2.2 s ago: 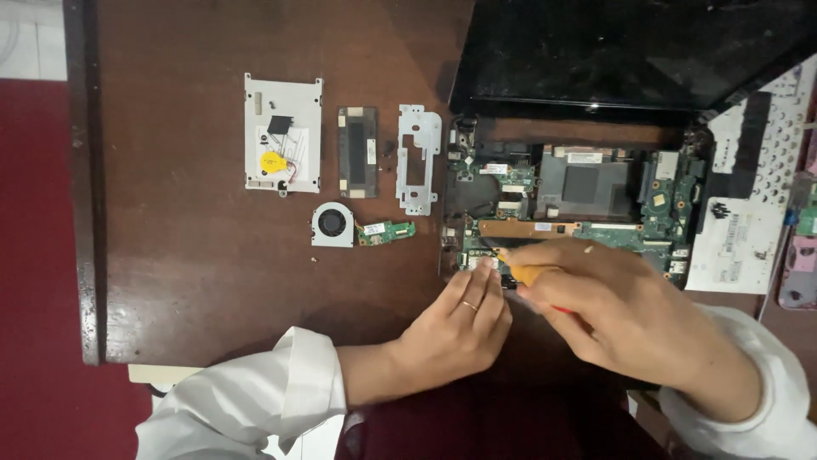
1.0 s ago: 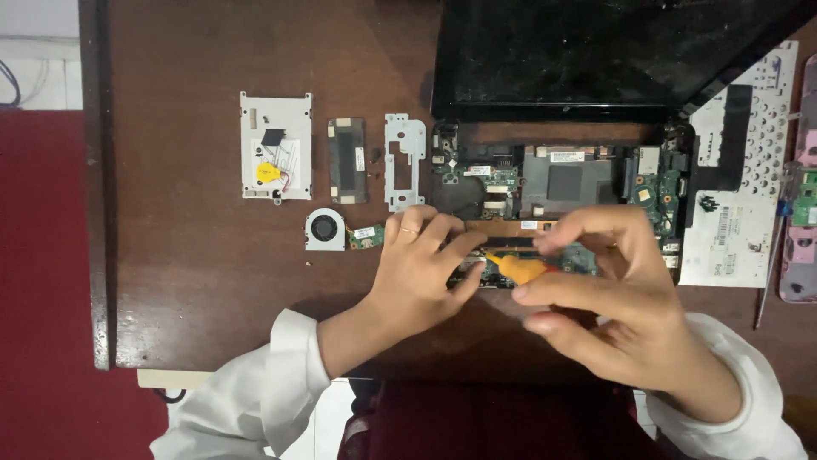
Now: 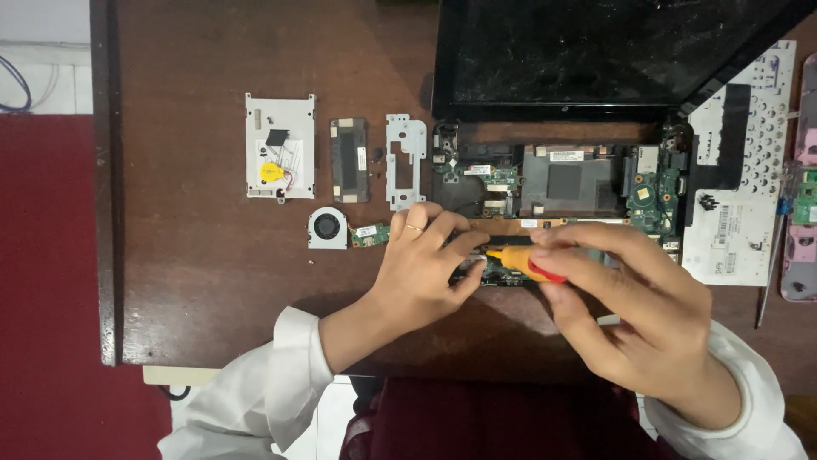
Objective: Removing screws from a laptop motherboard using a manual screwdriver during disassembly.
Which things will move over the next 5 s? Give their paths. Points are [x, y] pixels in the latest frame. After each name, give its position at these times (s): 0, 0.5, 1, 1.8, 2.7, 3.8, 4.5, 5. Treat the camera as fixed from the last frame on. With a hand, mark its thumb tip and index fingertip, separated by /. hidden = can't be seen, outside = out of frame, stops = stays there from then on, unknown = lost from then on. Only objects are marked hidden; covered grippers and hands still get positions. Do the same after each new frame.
yellow screwdriver with red cap: [521, 259] [525, 258] [523, 260] [541, 262] [518, 269] [529, 274] [529, 274] [518, 277]
right hand: [550, 279]/[540, 257] [555, 283]/[540, 250] [530, 286]/[539, 254] [595, 285]/[593, 316] [549, 292]/[540, 286] [523, 292]/[535, 270] [511, 291]/[541, 266] [505, 296]/[527, 267]

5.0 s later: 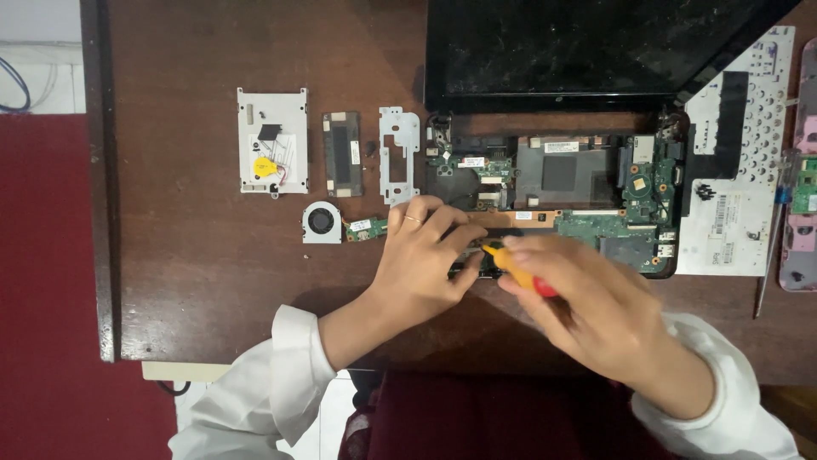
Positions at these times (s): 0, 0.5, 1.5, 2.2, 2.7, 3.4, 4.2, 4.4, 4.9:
yellow screwdriver with red cap: [514, 267] [518, 262] [567, 250] [568, 243] [575, 239] [513, 279] [500, 281] [490, 283] [492, 279]
left hand: [479, 254]/[480, 230] [479, 253]/[479, 230] [476, 242]/[478, 241] [315, 279]/[305, 284] [317, 267]/[303, 282] [398, 298]/[369, 282] [466, 316]/[465, 291] stops
right hand: [502, 287]/[523, 257] [524, 288]/[529, 254] [602, 275]/[616, 269] [587, 260]/[591, 241] [582, 261]/[595, 225] [509, 299]/[528, 287] [490, 293]/[508, 282] [478, 291]/[502, 288] [480, 290]/[506, 287]

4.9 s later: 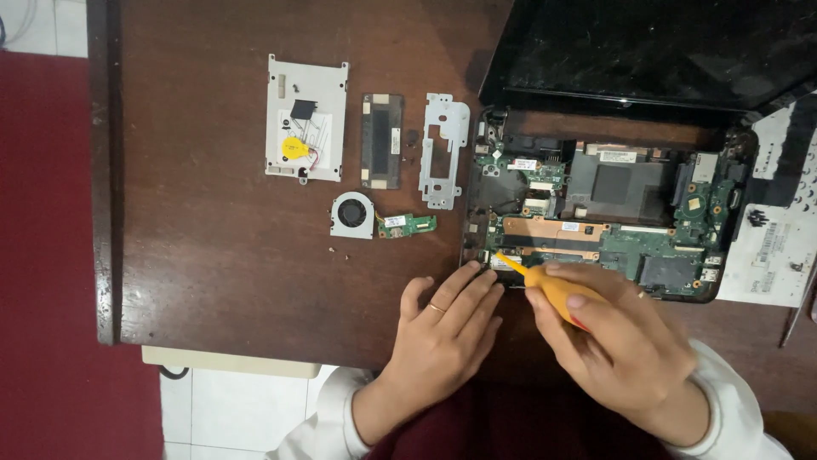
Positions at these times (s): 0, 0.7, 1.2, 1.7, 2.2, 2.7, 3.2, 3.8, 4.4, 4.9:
yellow screwdriver with red cap: [546, 285] [547, 284] [517, 270] [582, 243] [575, 298] [586, 274] [583, 306] hidden hidden hidden
left hand: [497, 313]/[500, 288] [499, 312]/[499, 288] [499, 315]/[500, 290] [526, 269]/[522, 245] [582, 316]/[558, 280] [567, 292]/[582, 284] [562, 247]/[542, 262] [578, 293]/[547, 271] [568, 285]/[582, 273] [548, 273]/[573, 260]
right hand: [529, 294]/[565, 297] [519, 288]/[571, 279] [522, 285]/[528, 270] [571, 292]/[532, 275] [564, 353]/[542, 282] [592, 309]/[550, 303] [596, 311]/[551, 290] [581, 343]/[560, 307] [592, 291]/[583, 273] [609, 297]/[580, 281]

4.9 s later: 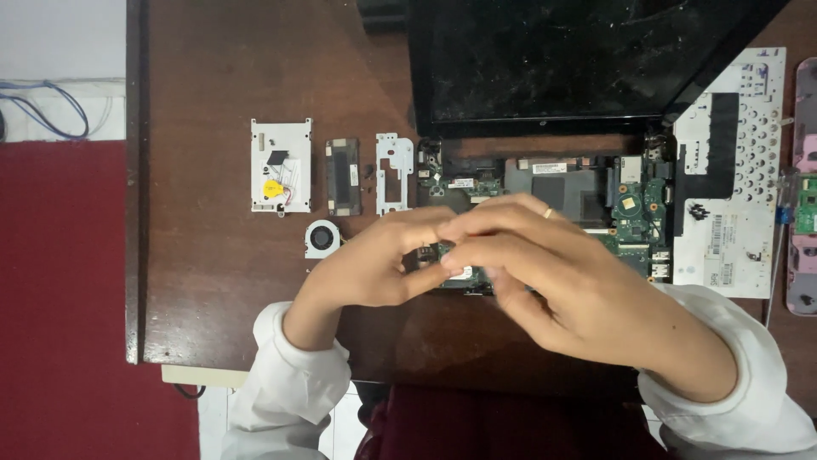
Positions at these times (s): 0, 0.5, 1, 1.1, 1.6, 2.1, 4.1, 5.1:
yellow screwdriver with red cap: hidden [460, 270] [483, 268] [487, 268] [479, 258] [532, 253] hidden [695, 310]
left hand: [462, 270]/[478, 255] [470, 278]/[473, 267] [438, 267]/[439, 251] [439, 271]/[442, 255] [446, 265]/[449, 261] [334, 277]/[329, 278] [308, 290]/[264, 308] [426, 281]/[412, 268]
right hand: [487, 279]/[446, 263] [475, 286]/[441, 258] [485, 269]/[459, 262] [491, 268]/[464, 264] [515, 269]/[488, 261] [582, 275]/[565, 261] unknown

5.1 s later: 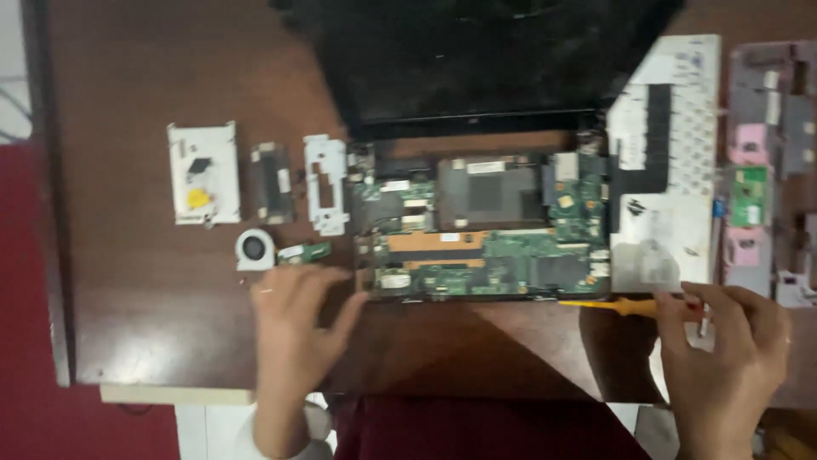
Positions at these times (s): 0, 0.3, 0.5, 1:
left hand: [361, 292]/[345, 279] [380, 281]/[371, 264] [378, 277]/[369, 272] [381, 265]/[381, 279]
right hand: [664, 292]/[685, 289] [504, 312]/[518, 287] [480, 307]/[490, 280] [479, 302]/[488, 278]

